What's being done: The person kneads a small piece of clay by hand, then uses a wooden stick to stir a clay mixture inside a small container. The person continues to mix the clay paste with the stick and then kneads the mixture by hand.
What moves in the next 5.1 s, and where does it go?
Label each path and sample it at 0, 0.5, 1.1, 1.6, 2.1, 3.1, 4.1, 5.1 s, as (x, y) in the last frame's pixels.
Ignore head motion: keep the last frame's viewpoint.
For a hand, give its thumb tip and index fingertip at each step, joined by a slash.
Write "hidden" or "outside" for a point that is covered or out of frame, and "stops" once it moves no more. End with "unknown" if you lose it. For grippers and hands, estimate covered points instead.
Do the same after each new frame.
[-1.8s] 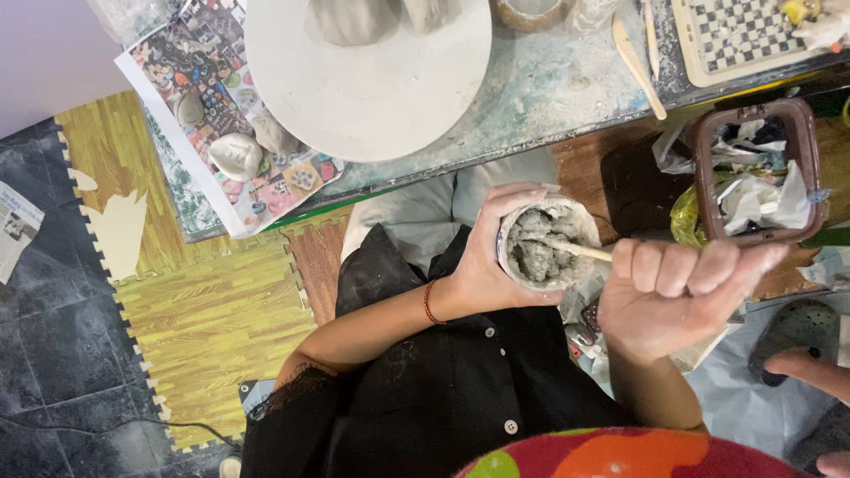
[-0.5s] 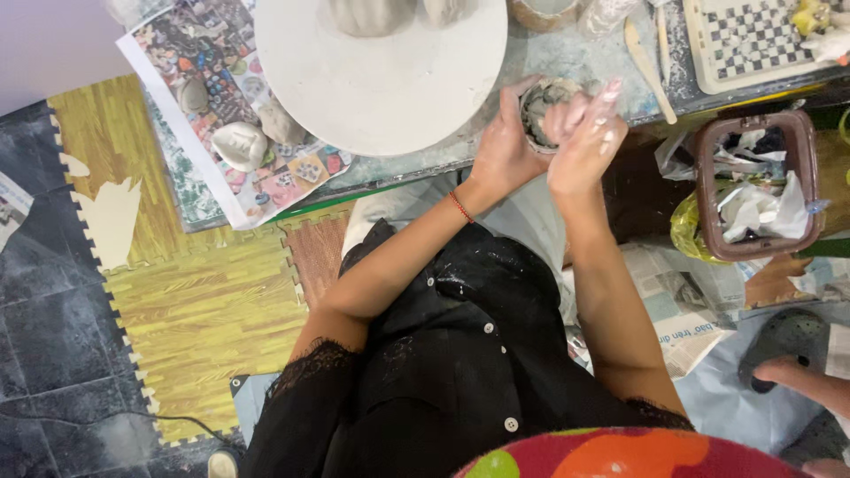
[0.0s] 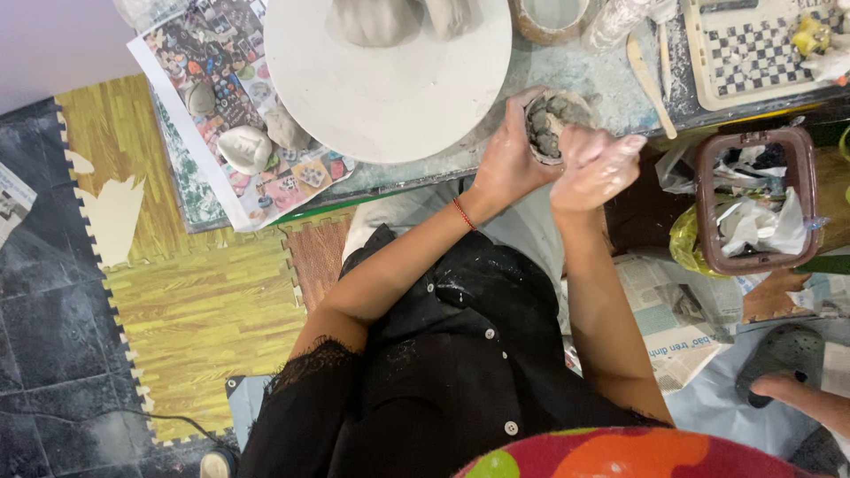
small round cup of clay paste: (558, 126) (543, 122) (558, 128) (556, 128) (553, 137) (554, 141) (559, 130) (559, 151)
flat wooden stirring stick: (558, 125) hidden hidden hidden hidden hidden (567, 128) (592, 143)
left hand: (571, 161)/(538, 85) (564, 160)/(531, 89) (577, 172)/(545, 91) (573, 173)/(537, 92) (577, 176)/(544, 104) (576, 173)/(543, 99) (577, 164)/(540, 92) (564, 200)/(553, 106)
right hand: (612, 146)/(622, 120) (579, 89)/(563, 129) (643, 135)/(609, 163) (613, 108)/(597, 145) (577, 86)/(580, 137) (608, 115)/(586, 145) (649, 132)/(607, 147) (719, 151)/(663, 179)

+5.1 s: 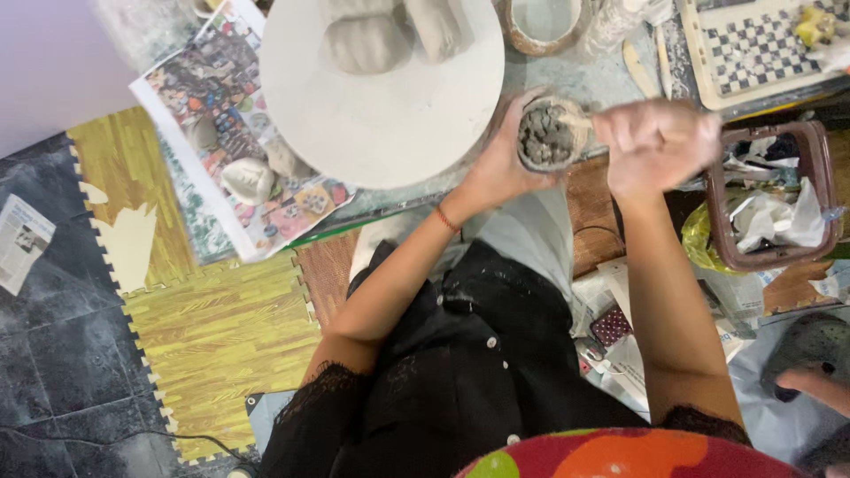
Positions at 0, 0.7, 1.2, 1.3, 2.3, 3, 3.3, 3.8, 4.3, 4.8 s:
flat wooden stirring stick: (583, 122) (546, 125) (551, 128) (546, 123) (549, 124) (537, 137) (556, 154) (552, 138) stops
right hand: (713, 122)/(658, 154) (593, 172)/(562, 189) (592, 167)/(590, 194) (582, 155)/(584, 181) (554, 151)/(575, 181) (532, 177)/(545, 199) (608, 190)/(585, 216) (584, 171)/(567, 201) (577, 180)/(562, 200) (576, 170)/(560, 197)

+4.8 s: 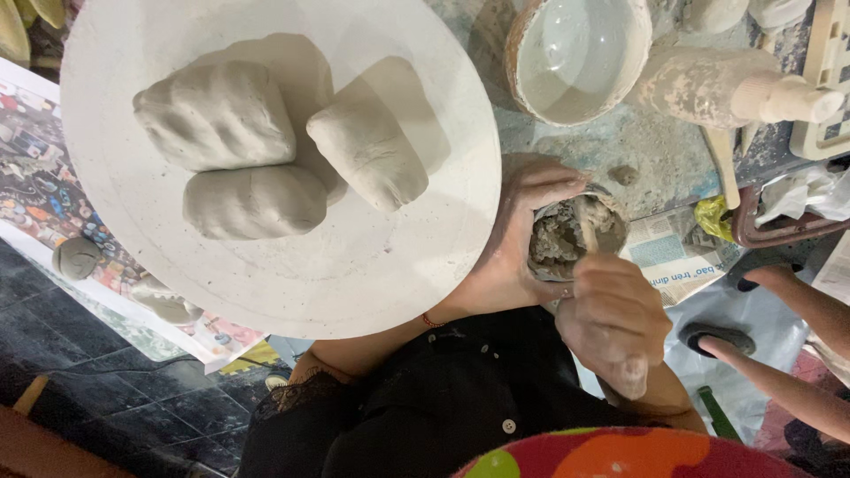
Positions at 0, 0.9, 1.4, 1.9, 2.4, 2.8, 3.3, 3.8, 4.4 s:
flat wooden stirring stick: (590, 238) (594, 233) (579, 231) (591, 231) (603, 241) (599, 226) (593, 238) (587, 245) (648, 256)
right hand: (632, 363)/(592, 339) (639, 353)/(591, 333) (597, 339)/(595, 329) (661, 348)/(611, 336) (724, 356)/(637, 341) (695, 312)/(639, 314) (688, 355)/(640, 336) (664, 364)/(621, 341) outside/(755, 357)

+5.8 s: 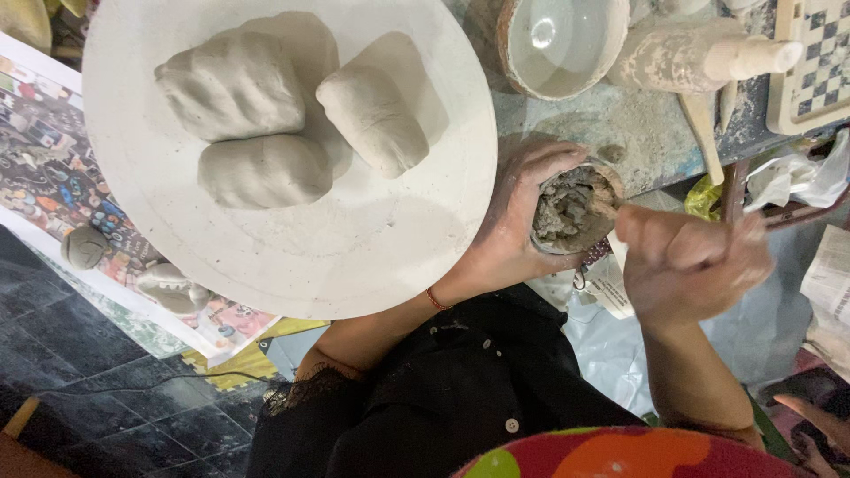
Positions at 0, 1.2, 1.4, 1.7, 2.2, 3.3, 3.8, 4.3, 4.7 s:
flat wooden stirring stick: (611, 206) (604, 241) (603, 241) (608, 244) (678, 256) (618, 218) (624, 205) (644, 220) (666, 237)
right hand: (761, 227)/(698, 273) (628, 239)/(640, 251) (628, 235)/(625, 250) (626, 232)/(626, 258) (681, 265)/(716, 262) (784, 263)/(722, 289) (811, 239)/(740, 255) (809, 295)/(758, 294) (796, 314)/(773, 313)

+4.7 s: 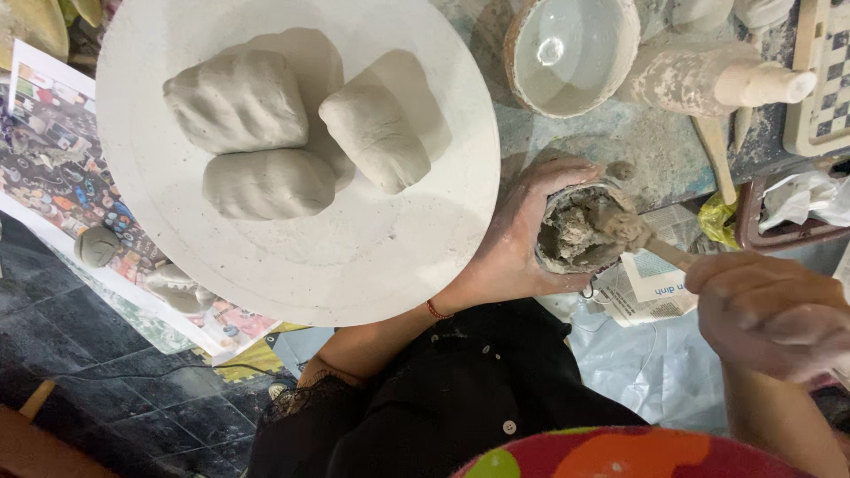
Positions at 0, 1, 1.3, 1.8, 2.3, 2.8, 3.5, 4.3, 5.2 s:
small round cup of clay paste: (586, 228) (582, 229) (586, 232) (577, 233) (587, 229) (584, 226) (589, 230) (626, 175) (627, 184)
flat wooden stirring stick: (671, 254) (644, 224) (665, 231) (753, 236) (651, 210) (702, 202) (641, 214) (709, 250) (652, 309)
left hand: (593, 277)/(589, 169) (590, 280)/(587, 173) (595, 280)/(588, 176) (583, 280)/(576, 181) (589, 285)/(590, 175) (589, 276)/(585, 180) (603, 278)/(582, 180) (640, 233)/(597, 124) (624, 243)/(601, 135)
right hand: (802, 337)/(778, 334) (831, 271)/(771, 254) (843, 293)/(787, 266) outside (848, 213)/(776, 241) outside/(831, 241) (781, 206)/(794, 217) outside/(818, 364) (648, 389)/(688, 415)

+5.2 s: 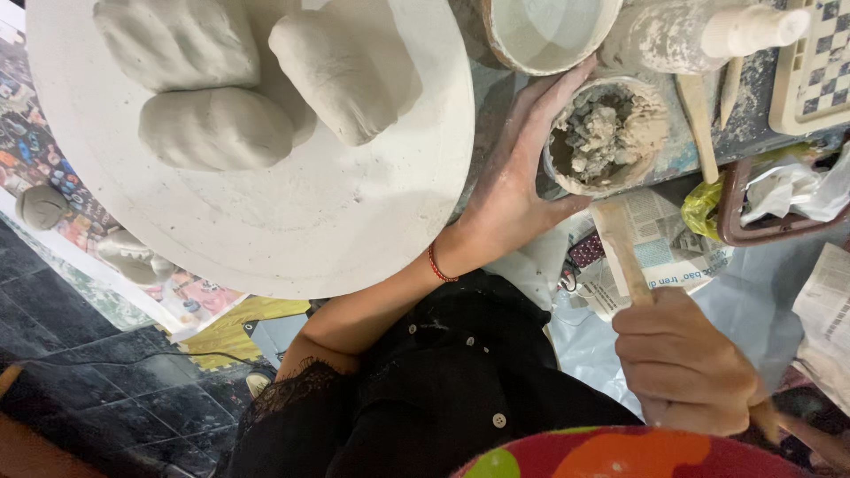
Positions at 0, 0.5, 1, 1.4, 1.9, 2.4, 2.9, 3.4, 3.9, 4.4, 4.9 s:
small round cup of clay paste: (607, 134) (616, 140) (614, 139) (615, 152) (622, 144) (624, 143) (616, 136) (620, 146) stops
flat wooden stirring stick: (630, 266) (630, 242) (598, 207) (654, 189) (688, 196) (652, 180) (632, 151) (639, 197) (639, 193) (660, 195) (679, 170)
left hand: (604, 203)/(579, 77) (599, 203)/(589, 87) (607, 204)/(587, 77) (612, 209)/(592, 96) (613, 207)/(598, 99) (615, 205)/(598, 89) (604, 202)/(599, 74) (620, 205)/(601, 84) stops
right hand: (622, 348)/(663, 375) (814, 443)/(725, 376) (767, 373)/(662, 330) outside/(785, 273) (849, 347)/(839, 316) (804, 326)/(703, 299) (810, 190)/(722, 238) (770, 322)/(674, 306) (653, 334)/(603, 283) (679, 223)/(694, 224) (696, 184)/(700, 187)

